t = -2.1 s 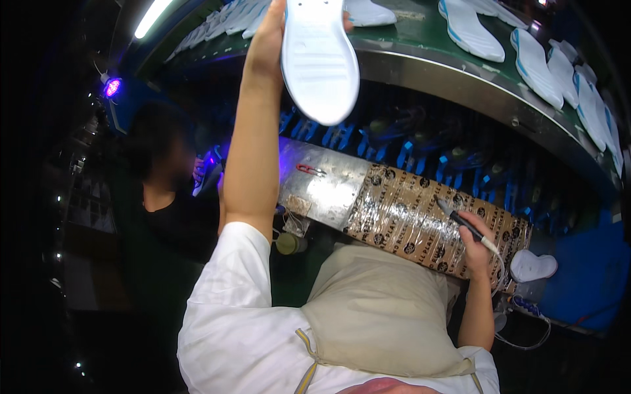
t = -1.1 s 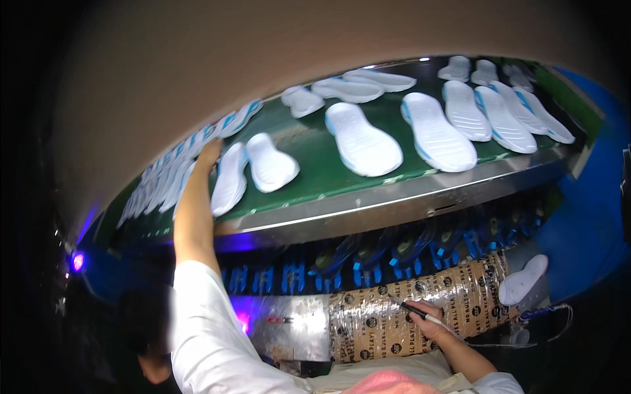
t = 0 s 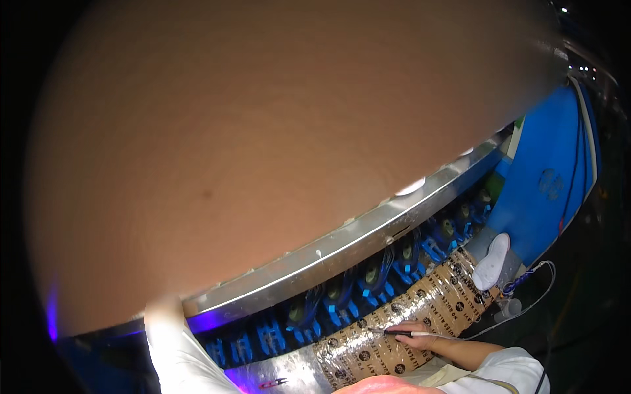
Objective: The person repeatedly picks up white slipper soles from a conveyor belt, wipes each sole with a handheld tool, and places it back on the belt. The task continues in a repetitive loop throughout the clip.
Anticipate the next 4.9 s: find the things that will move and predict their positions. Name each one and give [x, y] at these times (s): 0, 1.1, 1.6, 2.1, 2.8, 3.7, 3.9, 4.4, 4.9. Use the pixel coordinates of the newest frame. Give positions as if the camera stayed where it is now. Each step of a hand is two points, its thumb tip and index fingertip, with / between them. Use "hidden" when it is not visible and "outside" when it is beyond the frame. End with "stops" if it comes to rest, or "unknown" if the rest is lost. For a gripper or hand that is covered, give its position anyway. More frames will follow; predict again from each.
black brush tool with hose: [402, 333] [398, 329] [396, 328] [400, 318] [380, 360] [402, 381] [402, 383] [409, 371] [404, 362]
white sole with blue trim: hidden [161, 219] [113, 283] [353, 383] [360, 364] [335, 355] [357, 346] [359, 359] [340, 361]
left hand: [165, 214]/[155, 210] [144, 234]/[146, 244] [104, 320]/[96, 315] [314, 376]/[327, 357] [318, 367]/[343, 340] [283, 342]/[337, 321] [329, 317]/[356, 309] [367, 321]/[361, 337] [308, 338]/[333, 333]
right hand: [395, 336]/[387, 328] [395, 333]/[388, 326] [392, 331]/[383, 324] [395, 322]/[389, 315] [373, 365]/[359, 360] [396, 391]/[380, 390] [393, 391]/[377, 391] [404, 379]/[389, 379] [401, 371]/[388, 367]

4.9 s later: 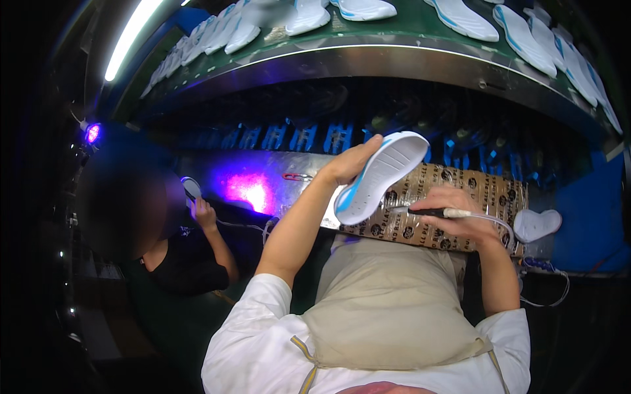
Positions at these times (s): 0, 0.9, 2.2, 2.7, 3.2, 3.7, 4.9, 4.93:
black brush tool with hose: [432, 212] [452, 199] [455, 192] [412, 169] [402, 208] [408, 219] [482, 208] [491, 203]
white sole with blue trim: [380, 177] outside [281, 102] [387, 201] [374, 181] [375, 141] [403, 150] [402, 136]
left hand: [372, 132]/[391, 150] [255, 12]/[266, 9] [268, 92]/[271, 85] [351, 167]/[392, 165] [340, 148]/[384, 147] [340, 104]/[394, 116] [412, 103]/[414, 123] [401, 90]/[411, 111]
right hand: [423, 218]/[417, 204] [447, 201]/[444, 193] [449, 191]/[446, 182] [400, 175]/[396, 164] [393, 214]/[383, 202] [398, 231]/[388, 216] [465, 217]/[463, 191] [474, 211]/[474, 184]

